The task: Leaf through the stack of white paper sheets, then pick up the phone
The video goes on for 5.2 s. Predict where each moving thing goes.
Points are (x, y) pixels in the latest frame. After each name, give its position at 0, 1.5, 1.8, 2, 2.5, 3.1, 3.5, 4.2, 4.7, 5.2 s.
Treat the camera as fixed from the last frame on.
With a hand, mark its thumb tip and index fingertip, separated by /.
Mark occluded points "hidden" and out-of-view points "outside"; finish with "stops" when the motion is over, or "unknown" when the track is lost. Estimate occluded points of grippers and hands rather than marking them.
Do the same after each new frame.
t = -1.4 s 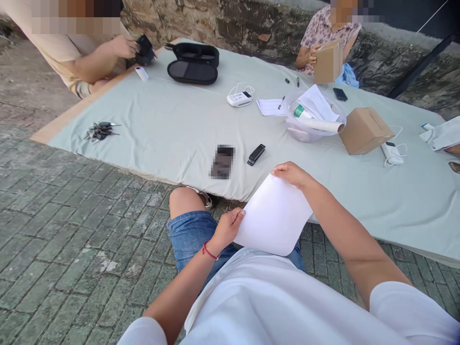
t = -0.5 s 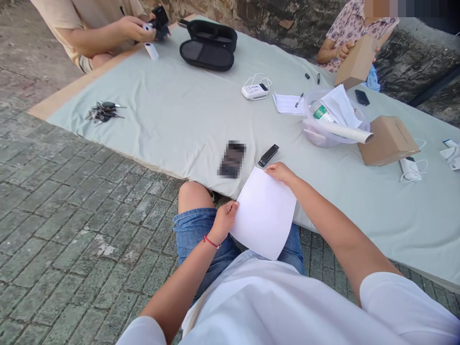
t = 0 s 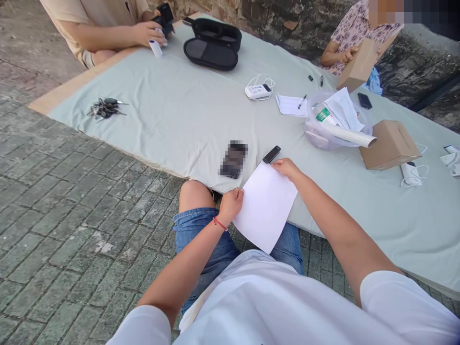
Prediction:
stack of white paper sheets: (264, 206) (261, 213) (265, 214) (266, 214) (278, 216) (285, 219) (292, 217) (289, 216) stops
left hand: (242, 190)/(239, 200) (240, 194)/(235, 204) (243, 204)/(241, 213) (246, 205)/(244, 212) (252, 217)/(253, 220) (259, 228)/(259, 229) (258, 225)/(255, 222) (257, 224)/(257, 223) (258, 225)/(261, 225) (261, 228)/(262, 225)
right hand: (270, 165)/(272, 169) (289, 138)/(285, 135) (314, 222)/(309, 231) (305, 239)/(296, 237) (294, 231)/(290, 225) (304, 236)/(301, 229) (317, 237)/(314, 231) (318, 233)/(315, 232) (316, 231)/(311, 227) (316, 231)/(314, 231)

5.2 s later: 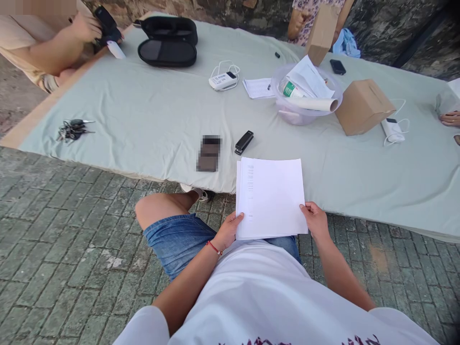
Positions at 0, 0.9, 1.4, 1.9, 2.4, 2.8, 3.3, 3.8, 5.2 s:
stack of white paper sheets: (271, 198) (267, 199) (266, 201) (263, 201) (268, 204) (272, 207) (273, 208) (271, 207) (271, 204)
left hand: (245, 213)/(248, 211) (250, 217)/(254, 215) (250, 221)/(254, 219) (253, 209)/(256, 206) (258, 201)/(259, 200) (262, 200)/(264, 199) (260, 192)/(261, 191) (251, 180)/(252, 183) (252, 181)/(253, 182)
right hand: (301, 205)/(300, 206) (294, 208)/(292, 210) (296, 214)/(292, 213) (288, 212)/(285, 211) (299, 186)/(296, 189) (255, 161)/(255, 169) (259, 168)/(255, 169) (252, 166)/(249, 168) (286, 169)/(283, 160)

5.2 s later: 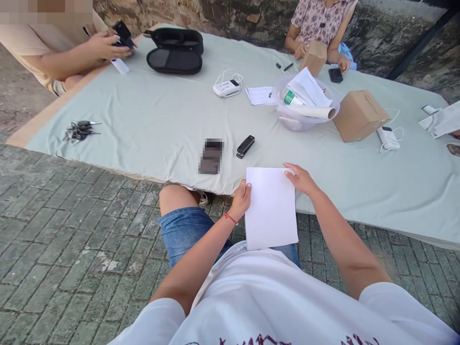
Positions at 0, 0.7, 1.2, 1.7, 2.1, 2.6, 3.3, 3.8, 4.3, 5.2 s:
stack of white paper sheets: (271, 207) (272, 208) (272, 211) (270, 211) (264, 207) (254, 207) (251, 205) (245, 203) (246, 193) (248, 192)
left hand: (253, 183)/(254, 185) (254, 183)/(256, 180) (254, 185)/(256, 182) (252, 185)/(254, 182) (246, 190)/(247, 196) (237, 189)/(237, 193) (234, 187)/(236, 191) (224, 182)/(226, 188) (224, 173)/(228, 178) (229, 170)/(233, 176)
right hand: (286, 173)/(284, 164) (278, 165)/(273, 159) (257, 170)/(257, 176) (253, 172)/(258, 178) (252, 165)/(256, 172) (239, 164)/(247, 166) (238, 163)/(245, 165) (246, 163)/(250, 166) unknown

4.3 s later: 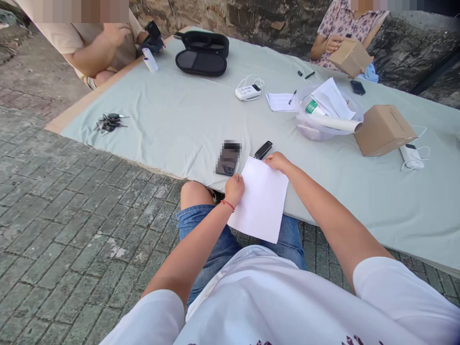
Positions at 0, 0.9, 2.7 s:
stack of white paper sheets: (259, 198) (260, 197) (260, 210)
left hand: (239, 176)/(243, 182) (244, 173)/(247, 179) (237, 190)/(241, 195)

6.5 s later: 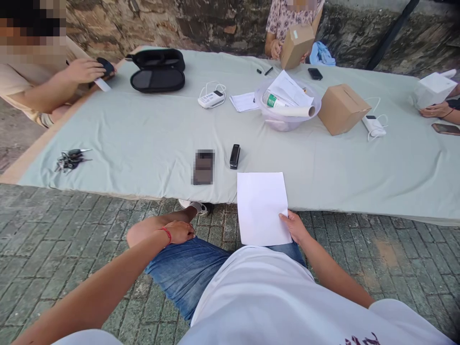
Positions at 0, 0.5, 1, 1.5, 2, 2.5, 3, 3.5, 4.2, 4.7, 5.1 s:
stack of white paper sheets: (263, 208) (263, 208) (263, 208) (264, 209) (260, 207) (266, 207) (273, 204) stops
right hand: (280, 214)/(276, 211) (280, 214)/(276, 211) (280, 214)/(276, 211) (281, 215)/(277, 211) (279, 213)/(276, 208) (284, 216)/(282, 213) (298, 211)/(298, 207) (292, 215)/(291, 213) stops

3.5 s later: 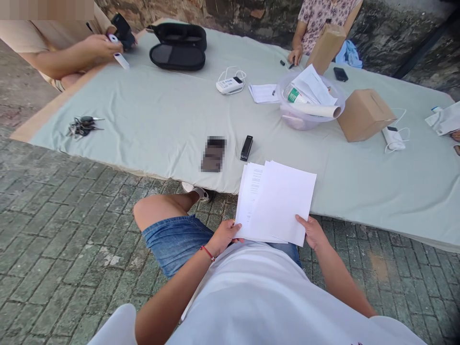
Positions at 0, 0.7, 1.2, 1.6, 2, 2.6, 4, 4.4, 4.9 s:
left hand: (246, 224)/(244, 228) (243, 222)/(243, 218) (242, 214)/(245, 216) (244, 217)/(246, 218) (246, 219)/(248, 218) (244, 215)/(248, 219) (247, 219)/(248, 213) (246, 219)/(248, 214) (246, 215)/(250, 214)
right hand: (296, 215)/(293, 214) (296, 217)/(293, 214) (293, 217)/(290, 214) (295, 217)/(294, 213) (294, 217)/(292, 214) (295, 217)/(293, 214) (294, 218)/(291, 216) (305, 217)/(303, 213) (296, 219)/(292, 216)

